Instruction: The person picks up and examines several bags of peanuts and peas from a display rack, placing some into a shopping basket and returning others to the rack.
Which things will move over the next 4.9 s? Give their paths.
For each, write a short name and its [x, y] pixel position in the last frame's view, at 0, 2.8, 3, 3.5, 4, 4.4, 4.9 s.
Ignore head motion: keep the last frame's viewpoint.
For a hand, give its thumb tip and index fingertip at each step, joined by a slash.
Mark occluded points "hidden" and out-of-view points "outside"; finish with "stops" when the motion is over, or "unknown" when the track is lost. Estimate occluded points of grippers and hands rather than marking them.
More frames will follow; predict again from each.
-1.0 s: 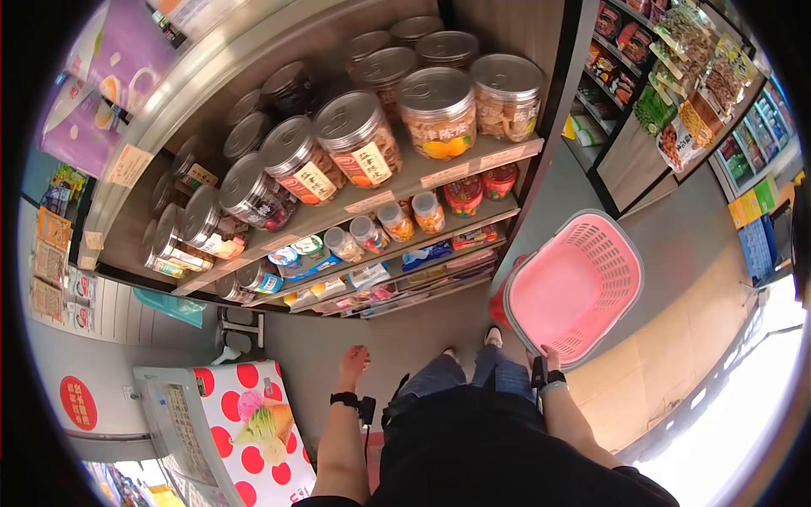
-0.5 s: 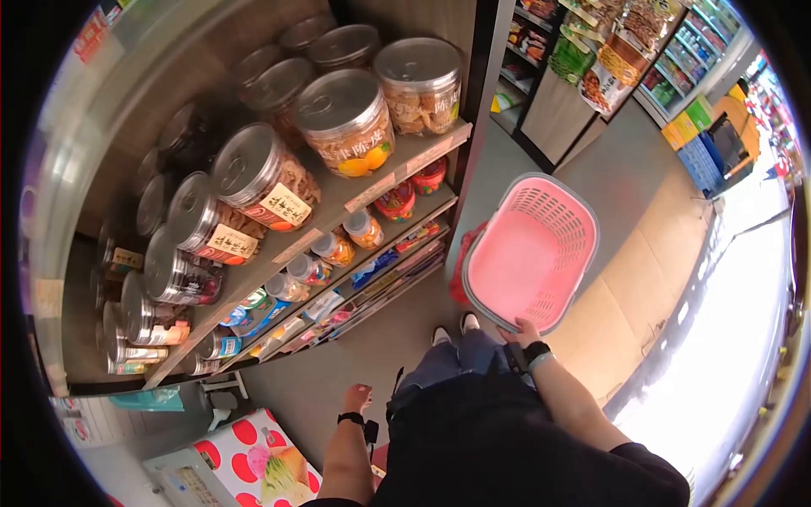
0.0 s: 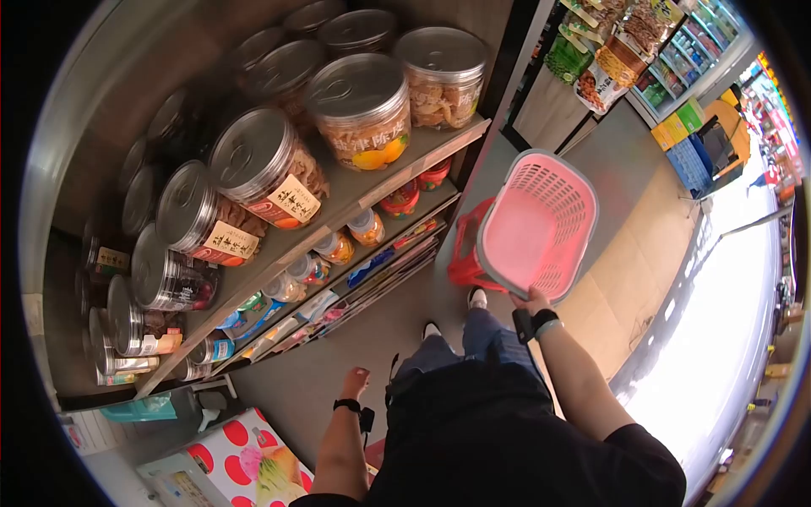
pink shopping basket: [537, 228] [536, 137] [534, 131] [533, 130] [526, 115] [505, 66] [497, 64]
red plastic stool: [469, 248] [513, 182] [514, 169] [517, 146] [518, 125] [519, 110] [467, 79]
left hand: [369, 371]/[369, 373] [411, 309]/[407, 311] [428, 301]/[424, 304] [487, 274]/[488, 278] [514, 224]/[515, 229] [509, 227]/[508, 233] [456, 130]/[455, 136]
right hand: [516, 296]/[519, 289] [565, 184]/[573, 190] [567, 174]/[566, 181] [583, 156]/[584, 153] [573, 140]/[575, 138] [541, 92]/[538, 93] [539, 87]/[539, 90]

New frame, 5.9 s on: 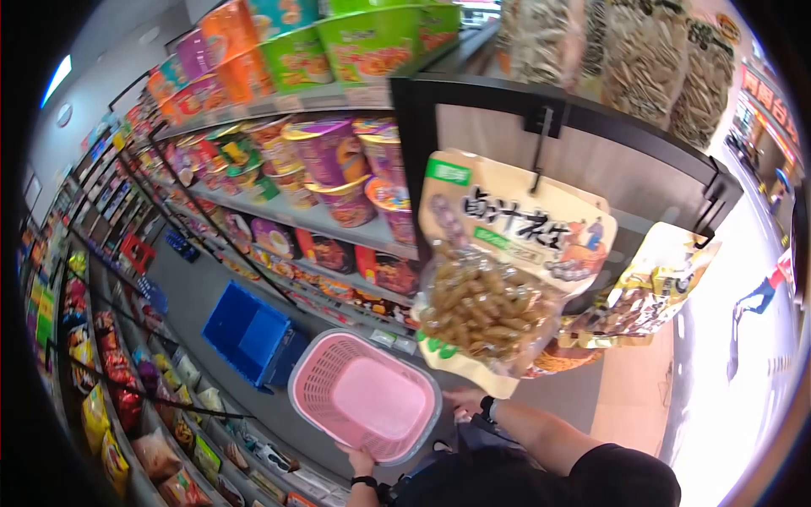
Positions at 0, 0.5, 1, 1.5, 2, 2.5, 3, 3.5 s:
pink shopping basket: [365, 397] [365, 397] [364, 395] [351, 390] [354, 395] [400, 405] stops
cream bag of braised peanuts: [503, 273] [503, 273] [503, 273] [503, 273] [503, 273] [503, 273] [499, 298] [467, 282]
left hand: [365, 444]/[333, 441] [348, 436]/[346, 431] [351, 436]/[345, 429] [343, 435]/[338, 425] [337, 408]/[312, 403] [431, 345]/[415, 332] [476, 399]/[474, 360] [402, 444]/[355, 348]
right hand: [449, 395]/[450, 396] [552, 434]/[551, 433] [524, 464]/[524, 464] [532, 459]/[532, 459] [537, 443]/[537, 442] [544, 423]/[533, 414] [550, 365]/[521, 348] [511, 356]/[524, 335]

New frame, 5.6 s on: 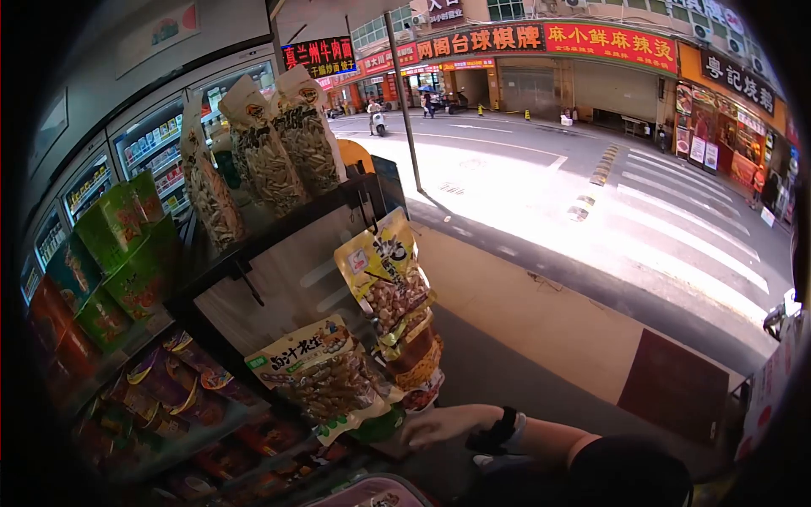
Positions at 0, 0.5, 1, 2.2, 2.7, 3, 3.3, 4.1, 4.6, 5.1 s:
cream bag of braised peanuts: [323, 378] [323, 378] [323, 378] [327, 381] [284, 486] [391, 497] [391, 497] hidden hidden hidden
yellow bag of five-spice peanuts: [385, 276] [385, 278] [386, 280] [444, 374] [430, 402] [420, 435] [414, 453] [389, 506] [389, 506] hidden

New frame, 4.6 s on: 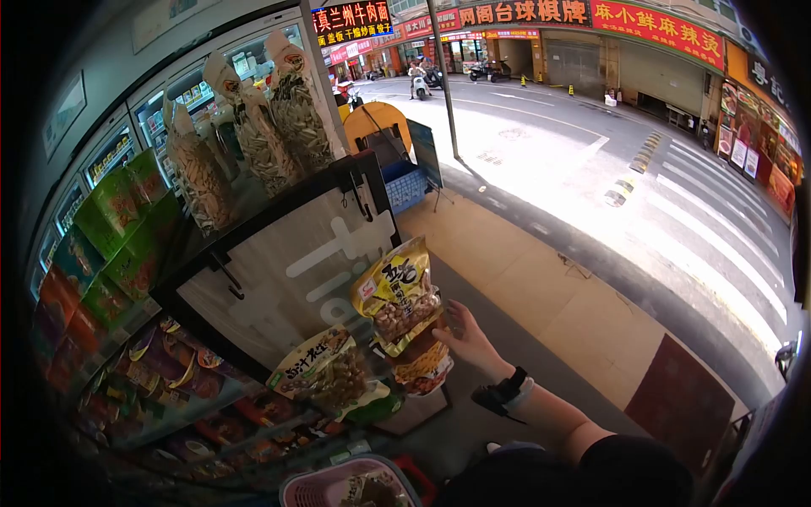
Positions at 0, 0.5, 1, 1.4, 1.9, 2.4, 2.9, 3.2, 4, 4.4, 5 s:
cream bag of braised peanuts: [329, 374] [329, 374] [329, 374] [329, 374] [329, 374] [329, 374] [329, 374] [329, 374] [328, 395] [323, 471] [359, 502]
yellow bag of five-spice peanuts: [398, 297] [395, 301] [392, 322] [356, 464] [401, 483] [401, 483] [401, 483] hidden hidden hidden hidden
brown snack bag with black-and-white top: [422, 360] [422, 360] [422, 360] [422, 360] [416, 338] [421, 350] [368, 440] [341, 492] [374, 500] stops
left hand: [349, 471]/[346, 462] [357, 451]/[347, 445] [362, 437]/[353, 427] [377, 500]/[355, 487] [364, 478]/[348, 464] [363, 456]/[348, 440] [367, 478]/[361, 469] outside/[338, 505] [299, 476]/[298, 457] [317, 501]/[310, 479] outside
right hand: [436, 333]/[450, 303] [420, 336]/[428, 323] [433, 350]/[419, 334] [406, 444]/[384, 423] [427, 342]/[440, 311] [439, 350]/[432, 345] [381, 436]/[378, 428] [376, 419]/[383, 399] [361, 388]/[364, 387] [343, 442]/[347, 440] [363, 378]/[366, 362]

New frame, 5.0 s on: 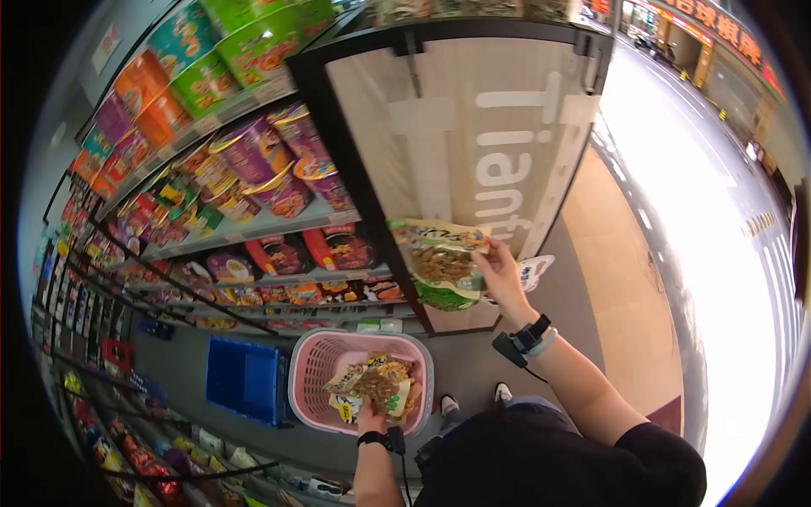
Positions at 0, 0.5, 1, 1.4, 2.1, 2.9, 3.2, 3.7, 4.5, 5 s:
cream bag of braised peanuts: [444, 257] [412, 311] [369, 388] [375, 388] [384, 390] stops
green bag of peas: [447, 295] [447, 295] [447, 295] [443, 294] [410, 361] [360, 395] [362, 397] [362, 397] [362, 397] [355, 391]
white bag of spicy peanuts: [532, 273] [532, 273] [532, 273] [532, 273] [532, 273] [530, 294] [507, 297] [434, 345] [351, 393] [340, 374]
left hand: [380, 402]/[376, 398] [364, 369]/[353, 354] [354, 392]/[355, 388] [359, 393]/[353, 397] [394, 374]/[389, 357] [355, 413]/[350, 421] [385, 375]/[366, 366] [413, 378]/[414, 370] [354, 408]/[348, 412] [338, 401]/[337, 403]
right hand: [474, 257]/[481, 241] [464, 288]/[463, 294] [462, 320]/[468, 297] [468, 293]/[476, 277] [467, 314]/[461, 306] [553, 277]/[548, 273] [552, 264]/[538, 260] [453, 318]/[439, 316] [455, 356]/[454, 347] [448, 366]/[446, 360]

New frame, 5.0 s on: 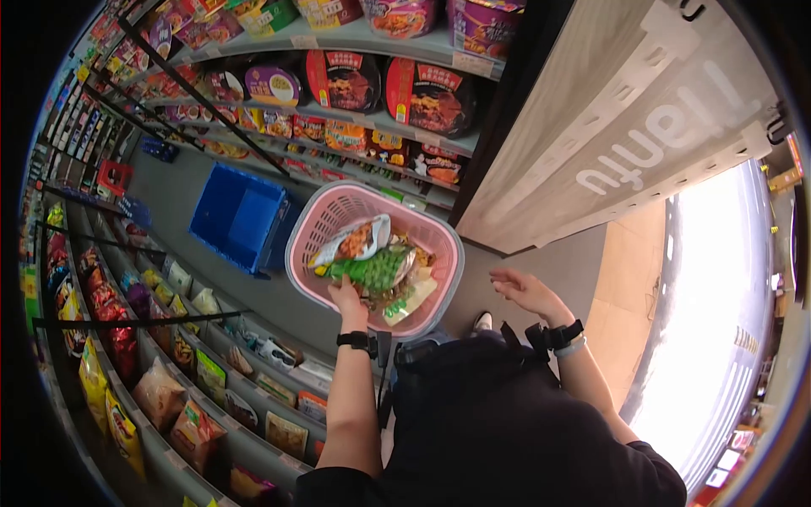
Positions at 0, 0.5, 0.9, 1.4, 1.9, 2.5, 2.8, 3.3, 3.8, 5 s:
cream bag of braised peanuts: [400, 292] [400, 292] [400, 292] [400, 292] [393, 254] [384, 242] [384, 242] [384, 242] [391, 242] [510, 213]
brown snack bag with black-and-white top: [375, 308] [375, 308] [375, 308] [375, 308] [375, 308] [382, 269] [381, 274] [384, 274] [386, 280] [386, 280]
green bag of peas: [370, 269] [369, 237] [369, 237] [369, 237] [369, 237] [369, 237] [369, 237] [369, 237] [369, 237] hidden
left hand: [345, 273]/[341, 275] [389, 299]/[373, 282] [470, 333]/[458, 299] [443, 314]/[433, 300] [376, 261]/[384, 255] [380, 271]/[372, 261] [359, 283]/[366, 281] [348, 276]/[327, 253] [380, 233]/[383, 251] [466, 286]/[461, 235]
right hand: [498, 285]/[494, 276] [481, 290]/[475, 276] [492, 288]/[485, 276] [520, 286]/[516, 277] [524, 287]/[521, 279] [519, 295]/[517, 287] [516, 299]/[515, 292] [521, 309]/[521, 302] [515, 308]/[515, 302] [546, 264]/[556, 214]

